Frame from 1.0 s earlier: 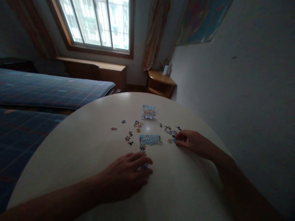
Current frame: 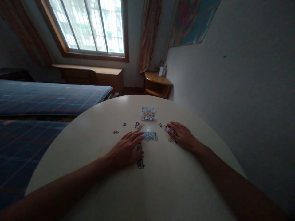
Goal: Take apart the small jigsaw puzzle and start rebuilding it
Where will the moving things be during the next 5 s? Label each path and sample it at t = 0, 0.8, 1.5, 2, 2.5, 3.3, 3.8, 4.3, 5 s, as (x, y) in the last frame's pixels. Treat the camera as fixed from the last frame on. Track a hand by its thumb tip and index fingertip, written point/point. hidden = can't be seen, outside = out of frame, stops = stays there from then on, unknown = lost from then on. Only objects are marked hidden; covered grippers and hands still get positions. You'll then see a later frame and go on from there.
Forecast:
pale yellow jigsaw piece: (142, 125) (142, 125) (142, 125) hidden hidden (138, 125) (140, 124) (146, 132) (145, 143)
left hand: (141, 151)/(145, 138) (134, 127)/(137, 123) (136, 130)/(141, 126) (139, 129)/(143, 126) (138, 128)/(139, 127) (136, 130)/(137, 126) (138, 126)/(140, 126) (144, 135)/(144, 135) (139, 149)/(143, 136)
right hand: (168, 131)/(167, 125) (170, 125)/(167, 126) (169, 128)/(167, 126) (169, 127)/(167, 127) (168, 128)/(167, 127) (168, 128)/(167, 126) (168, 123)/(167, 125) (149, 135)/(147, 135) (147, 148)/(145, 145)

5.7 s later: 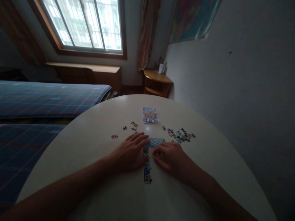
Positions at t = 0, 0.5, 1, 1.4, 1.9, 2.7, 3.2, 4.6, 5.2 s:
pale yellow jigsaw piece: (153, 155) (153, 155) (153, 158) (152, 158) (151, 149) (150, 151) (152, 150) stops
right hand: (157, 158)/(154, 156) (156, 160)/(152, 157) (156, 160)/(154, 158) (154, 160)/(155, 159) (154, 148)/(150, 147) (153, 152)/(150, 153) (156, 149)/(152, 149) (150, 148)/(149, 147) (152, 152)/(152, 148)

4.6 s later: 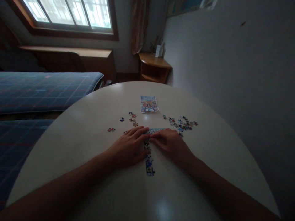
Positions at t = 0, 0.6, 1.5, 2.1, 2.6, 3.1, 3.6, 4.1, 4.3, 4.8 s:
right hand: (151, 139)/(150, 139) (153, 143)/(153, 139) (156, 143)/(152, 142) (159, 145)/(154, 144) (158, 145)/(153, 144) (158, 141)/(153, 129) (159, 140)/(154, 129) (174, 131)/(167, 120) (181, 124)/(175, 119) (181, 121)/(177, 118)

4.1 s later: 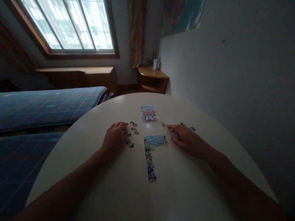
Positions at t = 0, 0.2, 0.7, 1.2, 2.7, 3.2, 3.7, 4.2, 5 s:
reddish jigsaw piece: (115, 139) (115, 139) (115, 139) (115, 139) (115, 139) (128, 133) (129, 135) (145, 139) (156, 147)
left hand: (126, 131)/(128, 125) (123, 129)/(125, 124) (119, 129)/(122, 127) (123, 135)/(128, 124) (122, 134)/(123, 136) (127, 133)/(128, 133) (127, 134)/(127, 133) (142, 140)/(143, 139) (148, 155)/(153, 146)
right hand: (174, 138)/(166, 127) (179, 131)/(174, 126) (180, 128)/(176, 125) (178, 127)/(176, 122) (188, 129)/(187, 128) (187, 128)/(187, 128) (187, 129)/(186, 128) (165, 136)/(162, 134) (158, 147)/(157, 147)

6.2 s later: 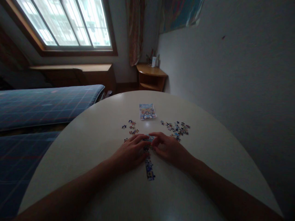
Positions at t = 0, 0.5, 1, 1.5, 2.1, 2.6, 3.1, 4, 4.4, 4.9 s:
orange multicolored jigsaw piece: (136, 131) (136, 131) (136, 131) (136, 131) (136, 131) (136, 131) (136, 131) (137, 135) (138, 137) (144, 142)
left hand: (147, 154)/(153, 145) (147, 154)/(152, 145) (147, 154)/(155, 146) (147, 153)/(155, 146) (147, 154)/(155, 146) (147, 153)/(153, 142) (132, 132)/(135, 127) (136, 137)/(138, 136) (137, 137)/(138, 136) (141, 139)/(144, 141)
right hand: (155, 147)/(148, 136) (156, 148)/(154, 146) (159, 147)/(157, 146) (193, 123)/(192, 123) (190, 127)/(187, 127) (177, 134)/(177, 124) (181, 128)/(180, 121) (181, 125)/(179, 121) (181, 125)/(179, 121) (169, 131)/(166, 128)

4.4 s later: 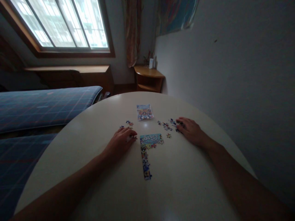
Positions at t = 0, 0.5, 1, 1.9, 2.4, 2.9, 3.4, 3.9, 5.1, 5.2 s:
orange multicolored jigsaw piece: (136, 137) (141, 141) (149, 145) (153, 149) stops
left hand: (135, 138)/(136, 136) (139, 139)/(141, 141) (144, 146)/(146, 143) (145, 154)/(153, 147) (145, 154)/(152, 147) (145, 154)/(152, 147) (145, 154)/(152, 147) (146, 154)/(152, 147) (132, 135)/(134, 128) (128, 133)/(131, 128)
right hand: (177, 125)/(175, 121) (165, 130)/(163, 128) (151, 144)/(149, 146) (155, 148)/(154, 147) (157, 150)/(156, 150) (156, 148)/(156, 149) stops

